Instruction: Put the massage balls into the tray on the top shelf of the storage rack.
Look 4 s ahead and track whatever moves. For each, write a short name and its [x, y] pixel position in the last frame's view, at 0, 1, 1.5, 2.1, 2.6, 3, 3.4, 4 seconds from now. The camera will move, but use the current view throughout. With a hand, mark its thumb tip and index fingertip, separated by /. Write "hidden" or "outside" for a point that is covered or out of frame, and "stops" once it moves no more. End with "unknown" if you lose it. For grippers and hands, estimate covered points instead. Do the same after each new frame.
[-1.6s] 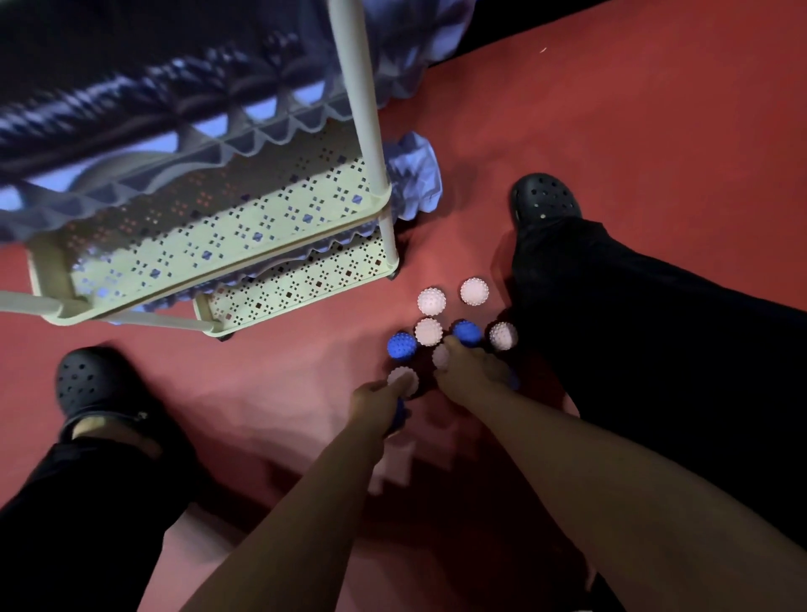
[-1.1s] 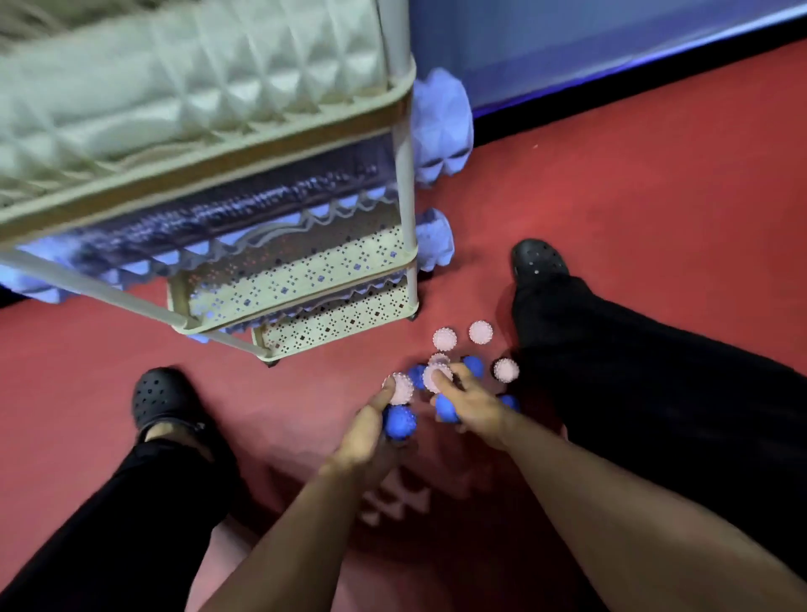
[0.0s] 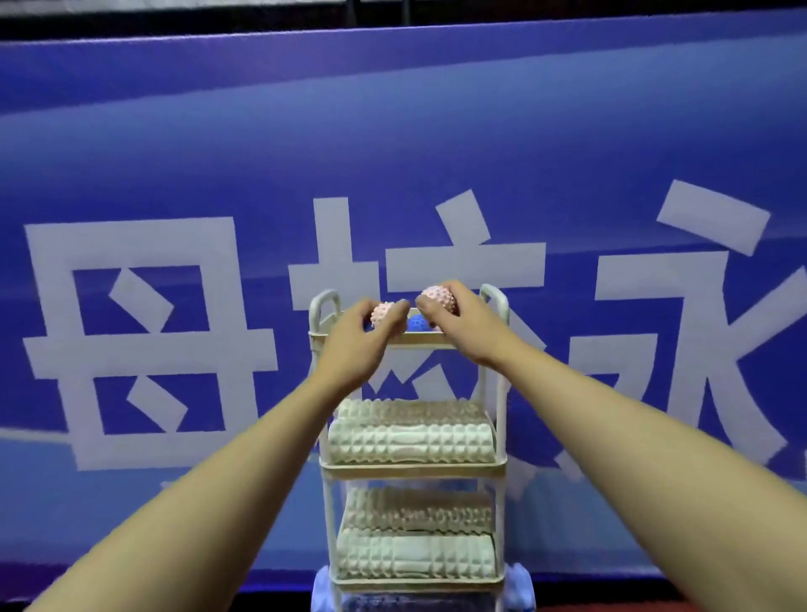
pink spiky massage ball: [383, 315] [402, 321] [394, 321] [394, 321] hidden hidden hidden hidden
pink spiky massage ball: [438, 300] [418, 325] [410, 326] [410, 326] hidden hidden hidden hidden
left hand: [404, 302]/[397, 322] [402, 314]/[396, 311] [388, 321]/[382, 306] outside/[418, 598] outside outside outside outside
right hand: [419, 297]/[425, 302] [420, 316]/[427, 304] [429, 314]/[432, 307] outside/[470, 595] outside outside outside outside

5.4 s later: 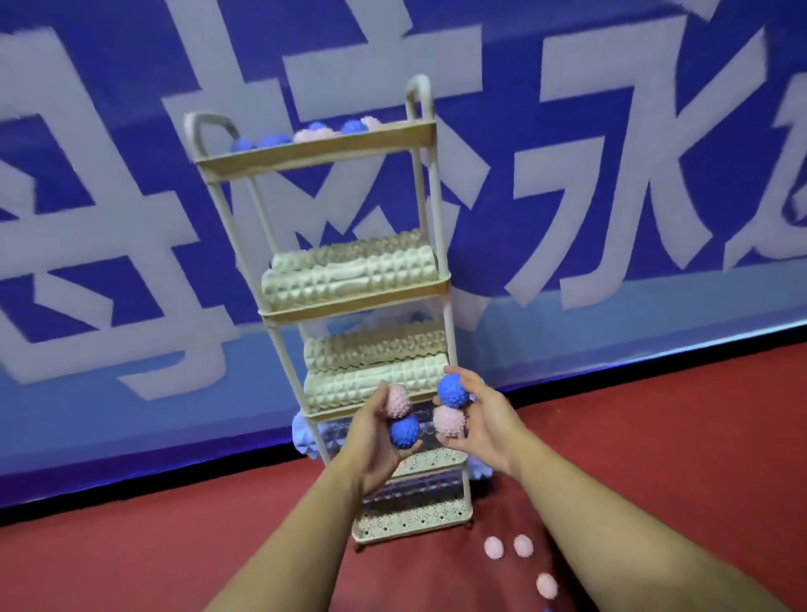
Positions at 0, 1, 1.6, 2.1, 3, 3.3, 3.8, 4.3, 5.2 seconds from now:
pink spiky massage ball: [396, 401] [311, 133] [325, 135] [332, 133] hidden hidden hidden hidden hidden
blue spiky massage ball: [453, 390] [354, 133] [346, 130] stops
blue spiky massage ball: outside outside outside outside outside outside outside outside [526, 592]
left hand: [392, 383]/[413, 401] [329, 125]/[310, 139] [314, 123]/[313, 129] [318, 128]/[323, 119] [429, 431]/[422, 413] [473, 523]/[468, 511] [499, 554]/[492, 537] [496, 546]/[487, 533] [518, 557]/[506, 547]
right hand: [459, 379]/[445, 373] [333, 129]/[358, 132] [354, 120]/[360, 139] [350, 118]/[361, 131] [470, 442]/[472, 430] [512, 556]/[523, 541] [531, 606]/[554, 608] [532, 611]/[562, 610] [532, 591]/[548, 595]

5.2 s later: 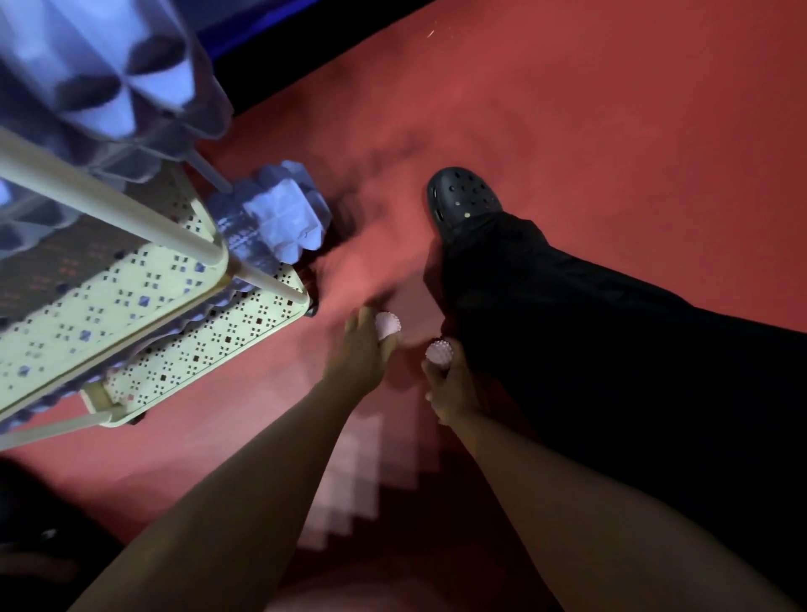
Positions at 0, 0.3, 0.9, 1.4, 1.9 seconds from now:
pink spiky massage ball: [344, 381] [338, 398] hidden hidden hidden
pink spiky massage ball: [386, 327] [328, 349] hidden hidden hidden
pink spiky massage ball: [439, 353] [414, 349] hidden hidden hidden
blue spiky massage ball: [422, 401] [406, 406] hidden hidden hidden
left hand: [400, 336]/[379, 320] [348, 344]/[353, 355] unknown
right hand: [422, 360]/[440, 343] [408, 336]/[396, 354] unknown

